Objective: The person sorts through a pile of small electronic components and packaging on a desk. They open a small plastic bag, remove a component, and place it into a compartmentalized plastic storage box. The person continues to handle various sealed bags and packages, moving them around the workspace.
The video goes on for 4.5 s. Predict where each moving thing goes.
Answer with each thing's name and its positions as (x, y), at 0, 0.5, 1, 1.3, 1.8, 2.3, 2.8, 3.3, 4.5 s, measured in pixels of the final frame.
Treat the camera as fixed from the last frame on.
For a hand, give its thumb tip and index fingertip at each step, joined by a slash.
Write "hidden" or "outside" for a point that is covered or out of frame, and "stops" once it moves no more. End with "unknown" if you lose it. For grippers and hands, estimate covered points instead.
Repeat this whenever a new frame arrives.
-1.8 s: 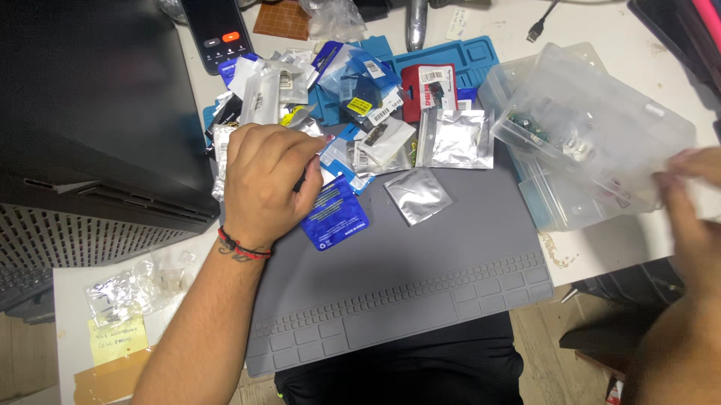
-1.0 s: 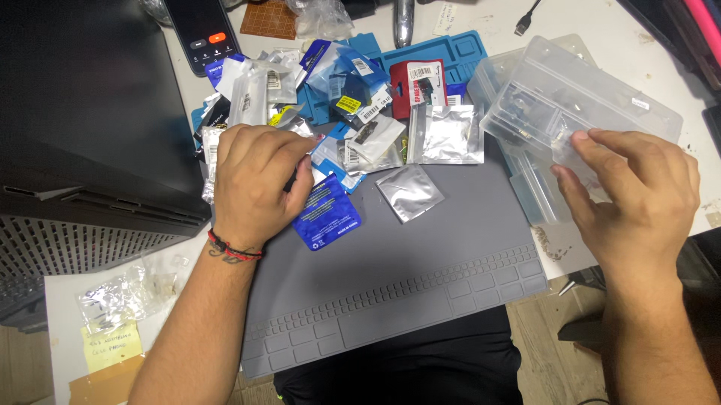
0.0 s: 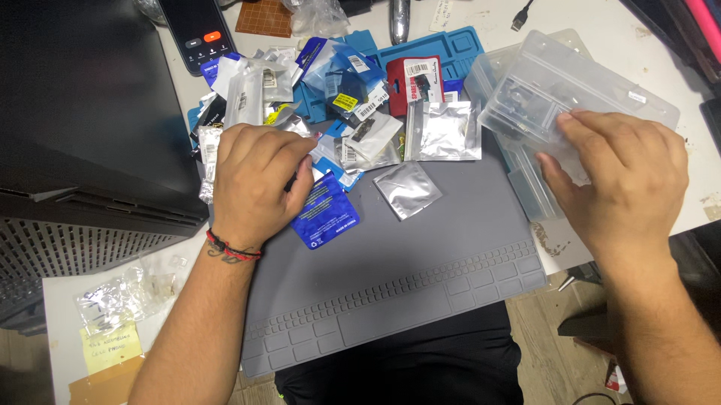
small clear compartment box: (578, 110) (577, 109) (579, 110) (568, 110) (578, 107) (684, 106) (665, 114) stops
large clear storage box with dividers: (539, 152) (539, 152) (539, 152) (539, 152) (539, 152) (539, 152) (539, 152) (539, 152) (541, 124)
right hand: (538, 142)/(566, 124) (541, 142)/(562, 133) (539, 147)/(562, 131) (552, 187)/(610, 86) (597, 179)/(636, 62) (661, 151)/outside (652, 183)/(720, 111) (502, 166)/(537, 108) (523, 129)/(567, 89)

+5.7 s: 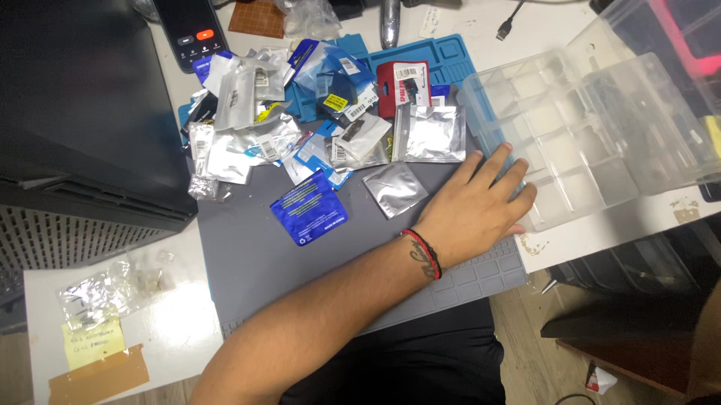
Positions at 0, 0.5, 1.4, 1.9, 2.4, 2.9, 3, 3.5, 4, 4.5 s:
blue G-Tools component pouch: (309, 208) (309, 208) (309, 208) (309, 208) (309, 208) (311, 206) (309, 196) (319, 182) (335, 143) (333, 177)
left hand: (526, 228)/(532, 186) (529, 224)/(532, 191) (511, 228)/(516, 210) (335, 193)/(317, 190) (269, 169)/(251, 157) (313, 214)/(288, 196) (312, 203)/(289, 197) (296, 189)/(304, 179) (315, 186)/(292, 166) (289, 169)/(273, 162)

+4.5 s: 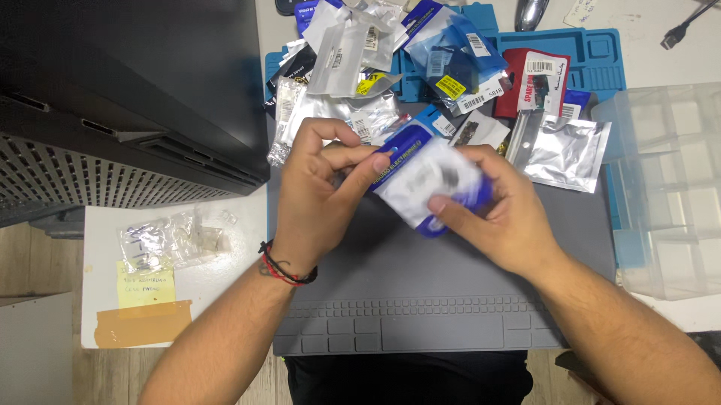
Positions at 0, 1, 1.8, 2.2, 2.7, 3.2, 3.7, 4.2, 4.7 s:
blue G-Tools component pouch: (430, 180) (405, 183) (407, 185) (408, 183) (419, 179) (431, 191) (428, 181) (420, 176) (427, 184)
left hand: (384, 161)/(366, 148) (363, 144)/(382, 178) (380, 152)/(388, 163) (376, 153)/(387, 152) (381, 168)/(401, 145) (409, 203)/(423, 144) (403, 195)/(424, 178) (411, 191)/(397, 169) (421, 200)/(422, 177)
right hand: (432, 201)/(442, 159) (437, 204)/(420, 196) (438, 196)/(423, 201) (442, 196)/(441, 203) (451, 177)/(446, 177) (454, 177)/(450, 156) (447, 185)/(440, 174) (457, 189)/(440, 163) (452, 175)/(452, 170)

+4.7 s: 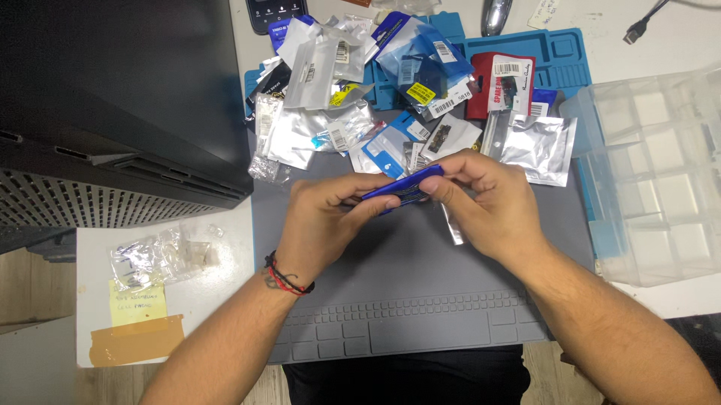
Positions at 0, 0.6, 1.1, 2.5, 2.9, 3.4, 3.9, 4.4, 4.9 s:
blue G-Tools component pouch: (403, 187) (400, 185) (608, 123) (606, 117) stops
left hand: (397, 203)/(396, 180) (391, 194)/(392, 182) (392, 197)/(382, 177) (395, 204)/(389, 195) (396, 206)/(386, 199) (382, 188)/(375, 183) (276, 165)/(288, 106) (234, 152)/(231, 125) (311, 176)/(333, 140)
right hand: (427, 178)/(427, 172) (420, 179)/(423, 170) (636, 116)/(652, 119) (620, 95)/(616, 92) (617, 109)/(629, 95) (616, 135)/(627, 122) (413, 184)/(424, 150) (414, 157)/(417, 138) (416, 158)/(417, 145)

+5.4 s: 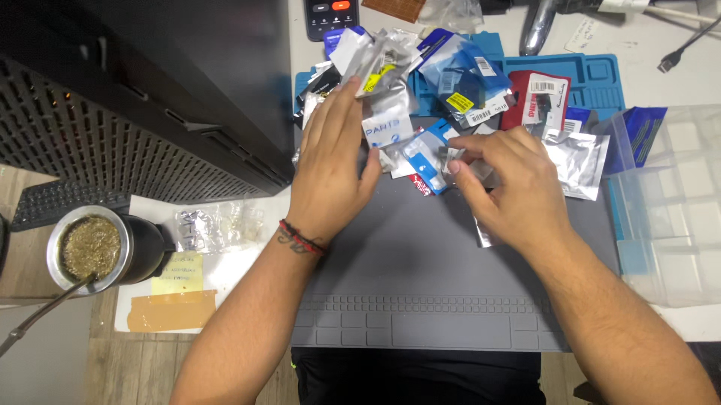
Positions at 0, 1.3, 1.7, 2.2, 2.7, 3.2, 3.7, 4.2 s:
silver bag with yellow label: (380, 71) hidden hidden hidden hidden hidden (419, 130) (408, 139)
left hand: (372, 150)/(366, 100) (382, 191)/(373, 157) (394, 191)/(389, 157) (397, 173)/(353, 136) (391, 171)/(357, 153) (385, 176)/(365, 146) (382, 187)/(383, 148) (379, 208)/(408, 160)
right hand: (453, 163)/(455, 147) (453, 178)/(444, 148) (426, 207)/(415, 184) (439, 173)/(442, 145) (380, 86)/(359, 71) (360, 100)/(348, 89) (445, 165)/(424, 158) (406, 91)/(386, 61)

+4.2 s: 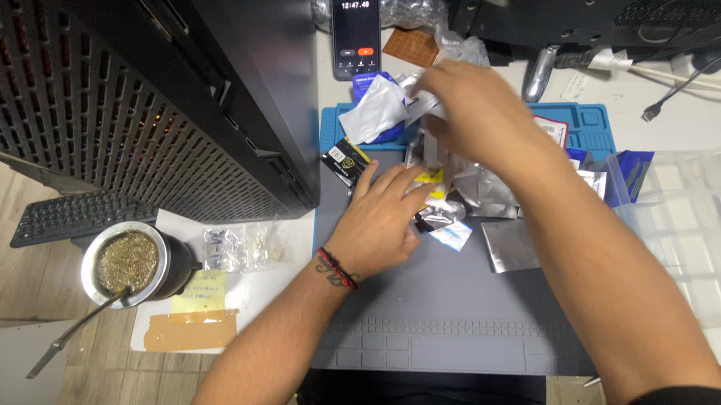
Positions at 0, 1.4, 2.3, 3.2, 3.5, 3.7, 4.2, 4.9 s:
white translucent pouch with flex cable: (421, 106) (407, 188) (458, 174) (483, 176) (474, 185) stops
white pouch with green circuit part: (374, 111) hidden hidden (391, 160) (393, 180) (395, 180) (415, 179) (478, 160)
dark blue parts pouch: (372, 92) (407, 160) (428, 151) stops
left hand: (403, 234)/(432, 190) (365, 192)/(381, 142) (421, 184)/(414, 176) (404, 190)/(400, 166) (395, 200)/(396, 169) (398, 205)/(398, 176) (422, 188)/(425, 180) (419, 178)/(413, 154)
right hand: (431, 129)/(415, 103) (427, 207)/(421, 189) (479, 190)/(485, 172) (501, 183)/(515, 165) (489, 186)/(510, 154) (503, 179)/(526, 141) (486, 198)/(494, 164) (507, 175)/(526, 171)

